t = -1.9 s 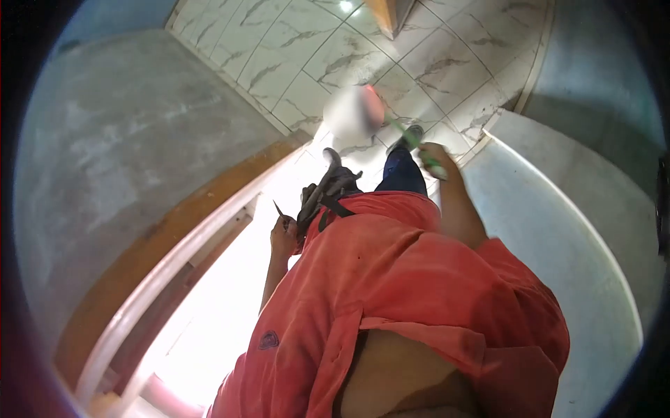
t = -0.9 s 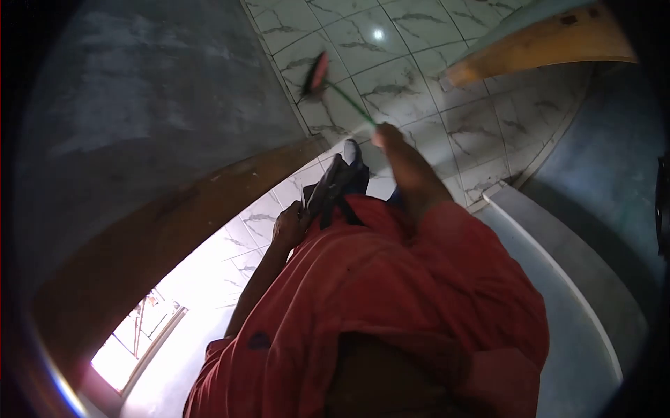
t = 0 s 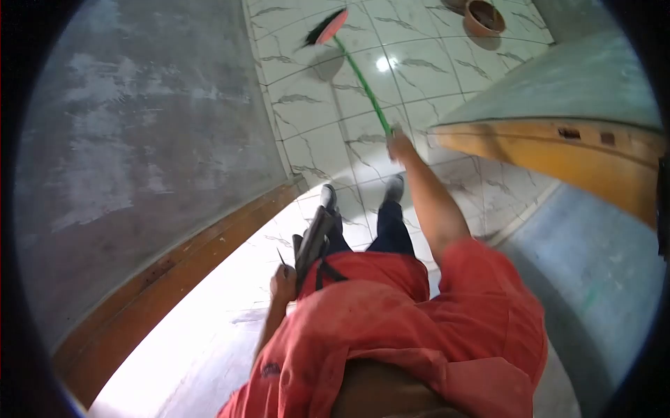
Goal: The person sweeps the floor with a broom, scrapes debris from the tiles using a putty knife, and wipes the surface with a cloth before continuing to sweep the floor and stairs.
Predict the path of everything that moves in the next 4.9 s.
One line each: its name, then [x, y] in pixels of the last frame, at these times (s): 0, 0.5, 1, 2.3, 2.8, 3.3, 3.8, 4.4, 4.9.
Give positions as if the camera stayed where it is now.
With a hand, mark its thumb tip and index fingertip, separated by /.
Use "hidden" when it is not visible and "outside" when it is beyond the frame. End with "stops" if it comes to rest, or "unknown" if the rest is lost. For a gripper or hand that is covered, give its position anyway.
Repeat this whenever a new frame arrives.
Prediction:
broom with green handle and red head: [351, 61] [401, 83] [455, 211] [520, 235] [492, 257] [510, 234] [509, 254] [508, 244] [404, 196]
putty knife: [282, 260] [310, 285] [285, 264] hidden hidden hidden hidden hidden [279, 233]
dark gray cloth: [311, 242] [341, 260] [330, 252] [432, 259] [423, 258] [407, 252] [371, 258] [343, 248] [311, 234]
left hand: [293, 269]/[290, 272] [323, 292]/[321, 296] [296, 276]/[295, 275] [403, 262]/[395, 260] [407, 256]/[400, 255] [382, 250]/[377, 249] [344, 268]/[333, 262] [321, 248]/[316, 242] [293, 244]/[291, 242]
right hand: [388, 140]/[390, 138] [425, 148]/[427, 149] [489, 274]/[491, 275] [506, 292]/[507, 292] [498, 288]/[499, 288] [507, 277]/[507, 277] [513, 294]/[514, 290] [509, 286]/[509, 284] [446, 275]/[450, 274]

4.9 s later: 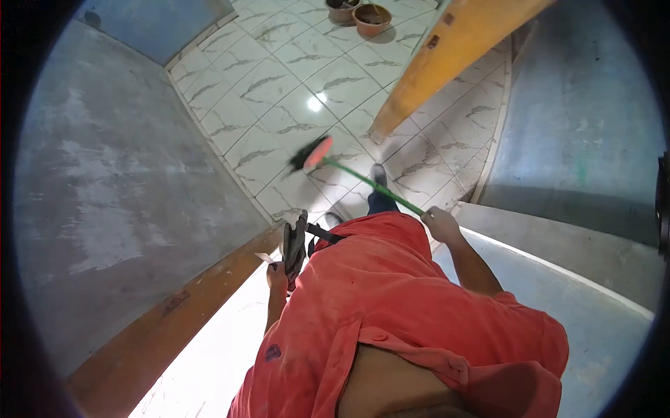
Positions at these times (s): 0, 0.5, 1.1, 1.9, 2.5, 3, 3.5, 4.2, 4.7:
broom with green handle and red head: [349, 171] [341, 47] [359, 106] [332, 115] [317, 46] [334, 118] [343, 130] [509, 171] [417, 217]
putty knife: [266, 259] [260, 258] [224, 175] [193, 136] [192, 145] [205, 140] [238, 134] [289, 164] [275, 154]
dark gray cloth: [294, 249] [289, 239] [254, 163] [209, 137] [223, 134] [216, 145] [259, 136] [316, 189] [310, 172]
left hand: [282, 264]/[281, 264] [274, 256]/[276, 261] [236, 176]/[237, 180] [198, 140]/[198, 144] [197, 148]/[198, 152] [209, 142]/[207, 147] [243, 143]/[241, 146] [298, 175]/[293, 175] [284, 170]/[279, 169]
right hand: [424, 216]/[429, 215] [360, 80]/[368, 79] [374, 158]/[386, 154] [336, 167]/[342, 177] [328, 77]/[333, 81] [364, 162]/[372, 165] [398, 195]/[402, 193] [512, 231]/[512, 234] [406, 309]/[403, 317]

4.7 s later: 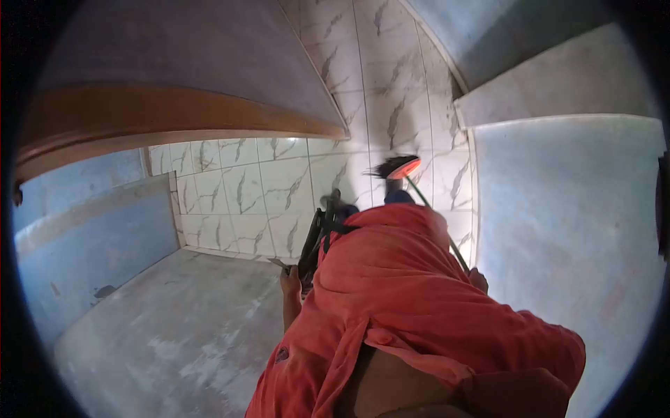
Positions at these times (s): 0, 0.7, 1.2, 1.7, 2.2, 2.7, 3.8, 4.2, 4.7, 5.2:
broom with green handle and red head: [415, 188] [402, 173] [379, 102] [482, 183] [490, 156] [474, 127] [478, 129] [489, 140] [485, 141] [462, 159]
putty knife: [280, 263] [186, 221] [228, 192] [373, 108] [433, 48] outside outside outside outside outside
dark gray cloth: [311, 247] [235, 213] [264, 193] [383, 150] [446, 79] [420, 8] [414, 8] [427, 12] [423, 10] [419, 14]
left hand: [294, 267]/[293, 266] [203, 224]/[206, 223] [244, 208]/[246, 208] [381, 133]/[377, 133] [434, 68]/[429, 71] outside outside outside outside outside
right hand: [467, 271]/[472, 276] [427, 244]/[428, 245] [406, 197]/[411, 198] [461, 227]/[458, 235] [461, 193]/[458, 197] [422, 146]/[421, 149] [434, 150]/[439, 160] [435, 155]/[438, 164] [434, 141]/[437, 150] [410, 153]/[411, 158]

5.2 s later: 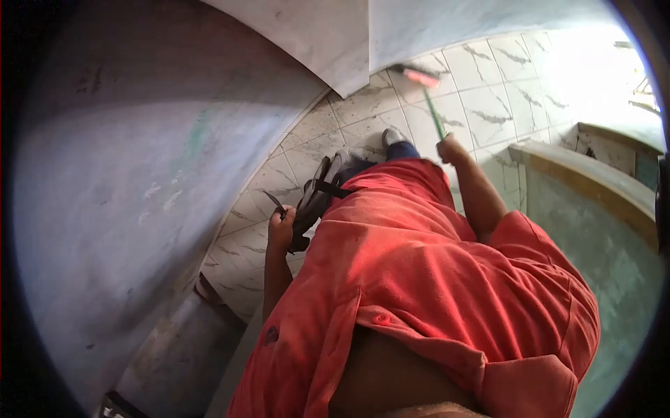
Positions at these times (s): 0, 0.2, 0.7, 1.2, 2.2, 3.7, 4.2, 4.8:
broom with green handle and red head: [430, 103] [390, 130] [326, 153] [287, 170] [295, 157] [329, 188] [306, 168] [377, 175]
putty knife: [275, 202] [267, 206] [219, 226] [208, 245] [219, 244] [214, 237] [213, 240] [218, 233]
dark gray cloth: [312, 201] [303, 205] [249, 224] [223, 254] [241, 248] [238, 245] stops
left hand: [292, 210]/[294, 213] [286, 209]/[289, 210] [229, 233]/[232, 234] [217, 251]/[220, 250] [229, 254]/[231, 253] [223, 244]/[226, 244] [223, 249]/[225, 248] [225, 243]/[228, 240]
right hand: [442, 160]/[446, 157] [440, 175]/[443, 180] [373, 211]/[380, 206] [341, 206]/[348, 199] [334, 195]/[336, 182] [343, 240]/[351, 237] [327, 218]/[335, 210] [366, 231]/[367, 239]

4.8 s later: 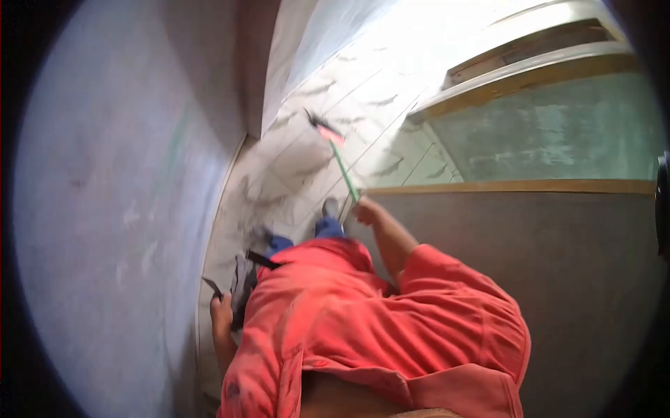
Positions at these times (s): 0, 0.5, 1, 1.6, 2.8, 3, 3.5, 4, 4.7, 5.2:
broom with green handle and red head: [337, 155] [319, 178] [272, 182] [254, 197] [200, 318] [208, 331] [240, 202] [210, 341] [212, 309] [198, 345]
putty knife: [214, 287] [212, 270] [236, 285] [301, 268] [271, 369] [276, 369] [278, 368] [279, 369] [284, 376] [305, 356]
dark gray cloth: [242, 287] [239, 260] [260, 268] [314, 244] [277, 349] [279, 358] [281, 350] [284, 351] [282, 359] [281, 344]
left hand: [228, 293]/[228, 292] [225, 275]/[225, 273] [252, 280]/[253, 284] [319, 257]/[318, 264] [278, 362]/[281, 359] [282, 363]/[286, 360] [284, 362]/[286, 358] [285, 363]/[288, 359] [285, 369]/[290, 365] [296, 346]/[298, 341]
right hand: [354, 209]/[359, 215] [377, 232]/[380, 231] [357, 179]/[357, 181] [333, 149]/[328, 143] [225, 301]/[221, 298] [249, 276]/[236, 274] [283, 189]/[289, 185] [245, 304]/[246, 295] [241, 294]/[246, 292] [197, 290]/[193, 284]

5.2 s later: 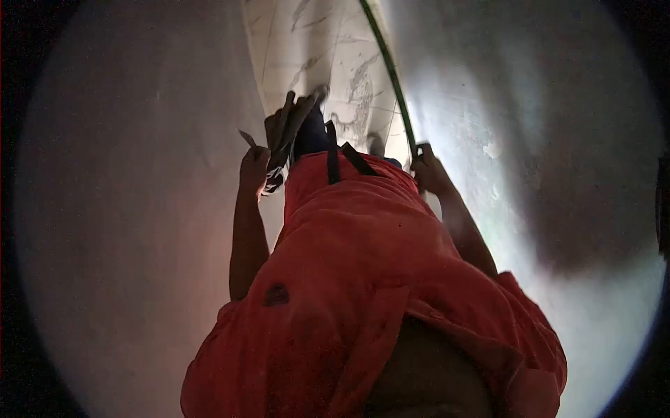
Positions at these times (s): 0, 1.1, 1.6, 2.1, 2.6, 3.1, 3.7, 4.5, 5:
broom with green handle and red head: [383, 50] [293, 104] [346, 195] [330, 102] [366, 140] [298, 152] outside outside [276, 55]
putty knife: [249, 141] [333, 296] [311, 270] [251, 252] [239, 258] [243, 237] [275, 227] [237, 202] [220, 167]
dark gray cloth: [284, 133] [347, 268] [332, 245] [276, 239] [248, 246] [259, 235] [291, 188] [265, 161] [240, 148]
left hand: [269, 152]/[270, 153] [347, 294]/[348, 294] [334, 271]/[331, 274] [267, 260]/[268, 257] [248, 266]/[250, 261] [255, 248]/[258, 244] [290, 225]/[295, 226] [255, 199]/[263, 202] [234, 166]/[237, 168]
right hand: [411, 159]/[416, 152] [327, 120]/[332, 119] [392, 186]/[393, 189] [388, 172]/[393, 162] [417, 162]/[423, 161] [362, 187]/[361, 184] [303, 12]/[312, 11] [355, 14]/[360, 16] [313, 45]/[316, 49]

